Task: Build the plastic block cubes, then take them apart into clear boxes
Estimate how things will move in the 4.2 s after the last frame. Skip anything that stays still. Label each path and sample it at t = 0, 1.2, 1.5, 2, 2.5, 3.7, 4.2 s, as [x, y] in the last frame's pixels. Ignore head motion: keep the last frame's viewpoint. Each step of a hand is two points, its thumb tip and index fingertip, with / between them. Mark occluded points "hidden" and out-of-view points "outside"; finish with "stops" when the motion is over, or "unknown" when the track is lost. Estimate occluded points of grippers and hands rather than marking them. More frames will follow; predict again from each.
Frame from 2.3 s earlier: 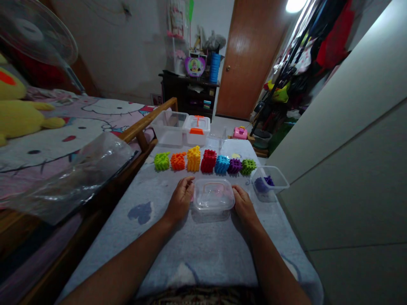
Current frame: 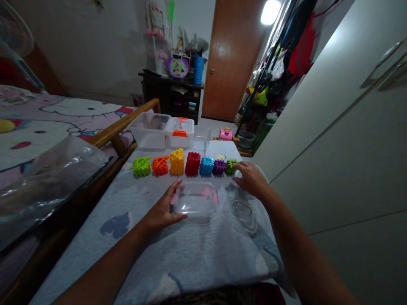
bunch of green block pieces: [231, 165] [229, 164] [230, 164] [230, 164] [228, 159] [185, 203] [186, 203]
right hand: [234, 177]/[232, 169] [231, 171]/[229, 163] [232, 170]/[229, 163] [233, 170]/[229, 163] [233, 163]/[228, 156] [187, 209]/[187, 199] [188, 209]/[187, 198]

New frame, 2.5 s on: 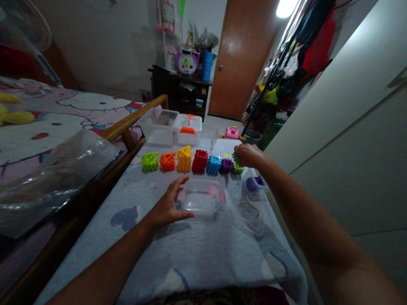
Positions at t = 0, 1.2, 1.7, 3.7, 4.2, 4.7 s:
bunch of green block pieces: [237, 158] [192, 200] stops
left hand: [192, 212]/[189, 177] [196, 214]/[190, 178] [196, 213]/[191, 178] [185, 207]/[190, 176] [189, 214]/[189, 177] [190, 209]/[189, 176]
right hand: [241, 163]/[236, 155] [194, 206]/[193, 196] [194, 206]/[193, 195] [238, 177]/[233, 163] unknown

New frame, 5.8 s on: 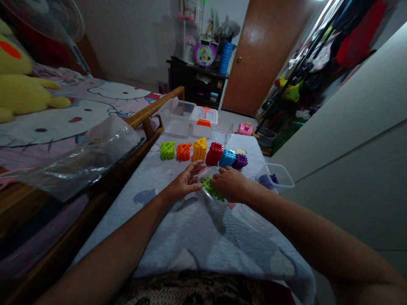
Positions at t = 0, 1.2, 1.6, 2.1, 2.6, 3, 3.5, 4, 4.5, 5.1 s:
small clear lid with handle: [262, 210] [262, 210] [262, 210] [262, 210] [262, 210] [260, 210] [256, 209] [264, 202] [223, 186] [219, 187]
bunch of green block pieces: [217, 194] [218, 199] [219, 199] [220, 198] [221, 196] [224, 198] [223, 197] [225, 197] [223, 194] [219, 193]
left hand: [203, 187]/[204, 162] [205, 186]/[205, 163] [205, 186]/[204, 163] [205, 186]/[205, 163] [205, 186]/[205, 164] [204, 190]/[205, 171] [208, 196]/[205, 177] [211, 198]/[205, 177] [216, 202]/[206, 175] [203, 179]/[201, 171]
right hand: [217, 190]/[214, 186] [220, 192]/[214, 192] [219, 193]/[215, 194] [220, 187]/[215, 190] [235, 176]/[222, 176] [256, 209]/[253, 194] [259, 208]/[253, 203] [269, 199]/[261, 194] [228, 180]/[221, 178] [222, 183]/[216, 180]

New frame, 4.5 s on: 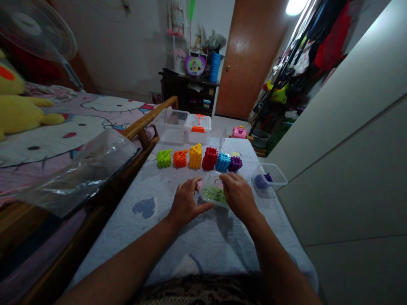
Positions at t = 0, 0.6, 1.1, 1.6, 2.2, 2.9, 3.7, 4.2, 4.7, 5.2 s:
left hand: [214, 204]/[203, 180] [200, 183]/[198, 176] [203, 185]/[200, 184] [204, 186]/[203, 180] [202, 188]/[204, 178] [202, 187]/[204, 176] [201, 186]/[199, 173] [202, 188]/[202, 177] [203, 184]/[203, 177] [203, 184]/[204, 179]
right hand: [224, 182]/[217, 181] [219, 186]/[213, 183] [239, 196]/[243, 187] [233, 197]/[237, 187] [232, 198]/[236, 185] [232, 197]/[238, 184] [233, 196]/[241, 182] [233, 195]/[239, 185] [231, 189]/[236, 178] [223, 186]/[223, 190]

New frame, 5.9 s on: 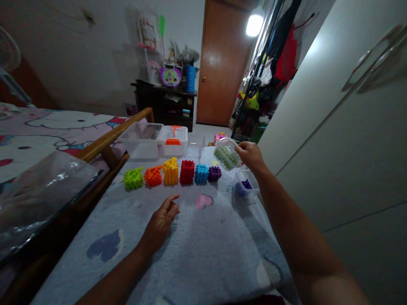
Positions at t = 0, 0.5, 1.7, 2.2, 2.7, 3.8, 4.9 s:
small clear box with pink latches: [227, 155] [230, 162] [235, 164] stops
small clear lid with handle: [229, 149] [232, 158] [235, 160] stops
bunch of green block pieces: [222, 152] [227, 159] hidden hidden hidden [226, 164] [226, 164]
bunch of green block pieces: [231, 159] [231, 167] hidden hidden hidden [230, 171] [230, 171]
large clear plastic box: [196, 145] [196, 145] [196, 145] [197, 146] [201, 144] [187, 224] [181, 225]
large clear plastic lid: hidden hidden hidden [197, 140] [201, 138] [190, 214] [189, 209]
left hand: [176, 205]/[179, 197] [177, 206]/[179, 198] [193, 145]/[194, 141] unknown
right hand: [236, 147]/[235, 152] [236, 155]/[236, 156] [206, 149]/[206, 149] [201, 142]/[202, 142] [204, 140]/[205, 141] [214, 203]/[208, 200] [200, 230]/[202, 194]

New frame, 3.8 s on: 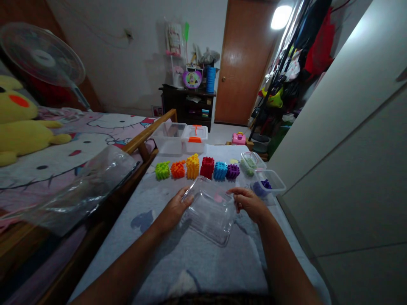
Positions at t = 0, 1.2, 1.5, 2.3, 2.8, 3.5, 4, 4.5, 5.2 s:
large clear plastic box: [209, 213] [203, 212] [204, 211] [197, 212] [203, 215] stops
large clear plastic lid: [211, 205] [210, 200] [243, 194] [250, 217] [254, 217] [254, 217] [254, 217] [254, 217] hidden
bunch of purple block pieces: [233, 170] [233, 170] [233, 170] [233, 170] [233, 170] [231, 170] [231, 169] [232, 168] [194, 210]
left hand: [195, 194]/[196, 189] [192, 197]/[196, 180] [184, 207]/[193, 181] [184, 196]/[185, 181] [190, 192]/[192, 187] stops
right hand: [233, 198]/[227, 195] [220, 220]/[222, 189] [245, 214]/[246, 196] [241, 226]/[254, 210] [244, 216]/[252, 205] [232, 178]/[231, 166] [233, 176]/[233, 168] [235, 173]/[235, 167] [196, 220]/[195, 209]

